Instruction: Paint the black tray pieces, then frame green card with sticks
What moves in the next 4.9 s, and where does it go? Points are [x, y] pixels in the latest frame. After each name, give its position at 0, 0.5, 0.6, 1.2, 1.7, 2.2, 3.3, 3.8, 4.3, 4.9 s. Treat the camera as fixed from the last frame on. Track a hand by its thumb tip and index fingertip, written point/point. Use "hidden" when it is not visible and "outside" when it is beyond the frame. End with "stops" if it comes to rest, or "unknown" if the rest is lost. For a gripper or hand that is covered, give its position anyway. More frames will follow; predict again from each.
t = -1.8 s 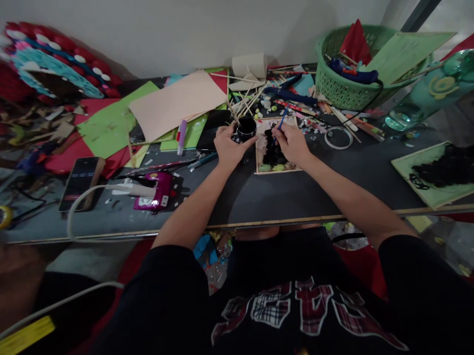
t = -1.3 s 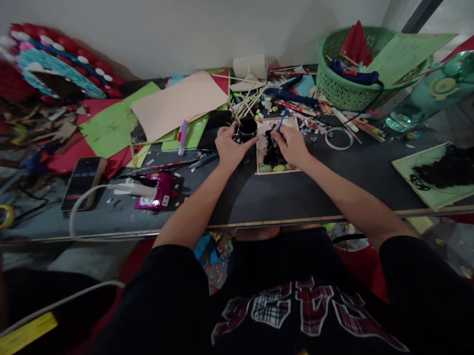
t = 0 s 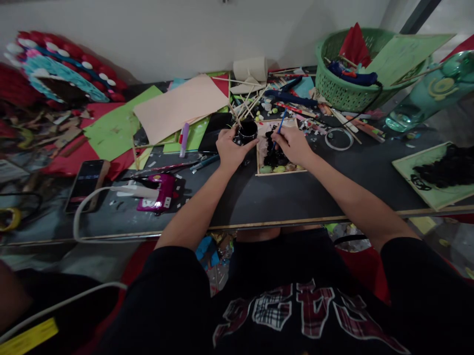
blue paintbrush: [280, 128] [288, 126] [285, 129] [285, 126] [286, 127] [285, 127] [289, 127] [302, 119] [296, 120] [294, 121]
right hand: [271, 130]/[272, 138] [277, 130]/[278, 139] [275, 131]/[277, 139] [274, 132]/[275, 140] [276, 131]/[276, 140] [275, 131]/[275, 139] [281, 126]/[280, 136] [290, 117]/[291, 131] [284, 123]/[287, 135] [283, 125]/[285, 136]

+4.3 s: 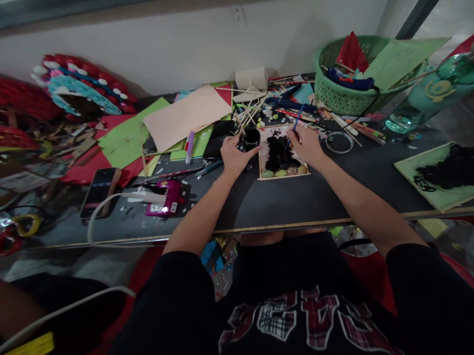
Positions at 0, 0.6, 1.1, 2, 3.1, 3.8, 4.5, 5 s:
blue paintbrush: [295, 125] [294, 126] [295, 126] [301, 123] [300, 125] [298, 133] [311, 137] [309, 140]
small cup of black paint: [251, 138] [251, 138] [251, 139] [251, 138] [255, 141] [257, 146] [252, 138] [254, 138]
right hand: [284, 129]/[288, 140] [283, 130]/[286, 141] [285, 130]/[287, 140] [289, 126]/[294, 135] [302, 121]/[291, 127] [285, 133]/[279, 138] [309, 137]/[302, 145] [300, 143]/[296, 151]

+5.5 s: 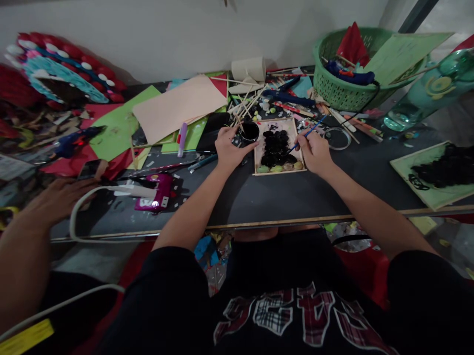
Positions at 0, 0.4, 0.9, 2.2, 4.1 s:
blue paintbrush: [304, 137] [310, 133] [307, 136] [314, 134] [317, 134]
right hand: [300, 136]/[295, 146] [308, 131]/[301, 141] [297, 134]/[298, 144] [307, 131]/[304, 141] [305, 133]/[303, 142]

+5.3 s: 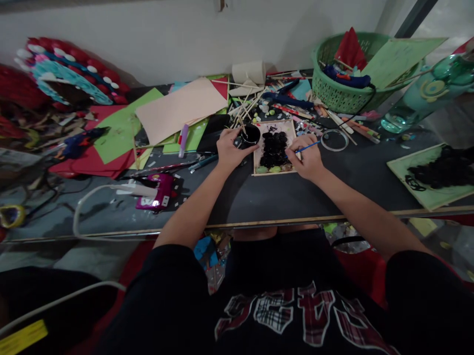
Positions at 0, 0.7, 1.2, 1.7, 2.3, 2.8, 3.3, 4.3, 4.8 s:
blue paintbrush: [302, 149] [302, 153] [306, 147] [312, 138] [316, 140] [317, 138] [317, 137] [321, 136] [323, 131]
right hand: [289, 149]/[294, 155] [288, 153]/[292, 157] [289, 148]/[297, 155] [302, 136]/[303, 146] [304, 137]/[306, 145] [309, 134]/[310, 145] [310, 133]/[310, 144] [311, 130]/[314, 142] [322, 121]/[314, 128]

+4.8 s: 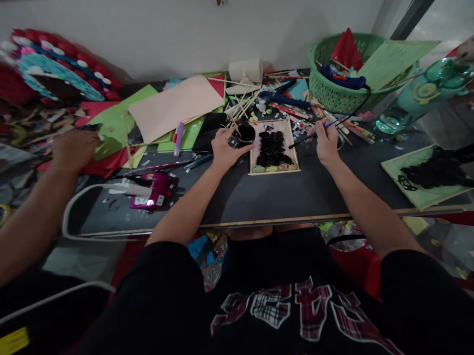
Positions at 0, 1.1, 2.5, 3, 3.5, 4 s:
blue paintbrush: [318, 131] [312, 127] [313, 129] [315, 129] [273, 145] [294, 120]
left hand: [254, 147]/[240, 131] [252, 143]/[237, 128] [254, 144]/[239, 126] [257, 146]/[244, 123] stops
right hand: [318, 121]/[310, 128] [304, 127]/[306, 128] [310, 124]/[309, 130] [320, 123]/[303, 128] [262, 142]/[260, 142] [291, 114]/[282, 122]

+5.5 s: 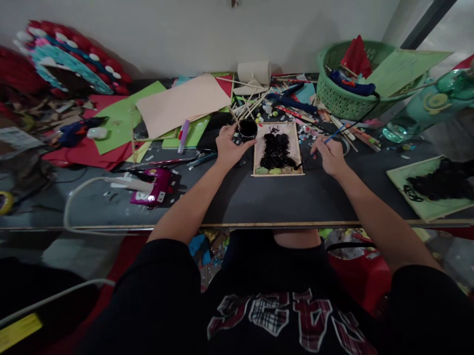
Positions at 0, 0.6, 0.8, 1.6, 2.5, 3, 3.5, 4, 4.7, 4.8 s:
right hand: [316, 139]/[312, 153] [324, 132]/[319, 145] [320, 133]/[319, 143] [314, 132]/[317, 145] [312, 135]/[312, 148] [312, 132]/[313, 143] [309, 134]/[313, 146] [319, 133]/[314, 143] [310, 138]/[309, 149] [312, 137]/[310, 149]

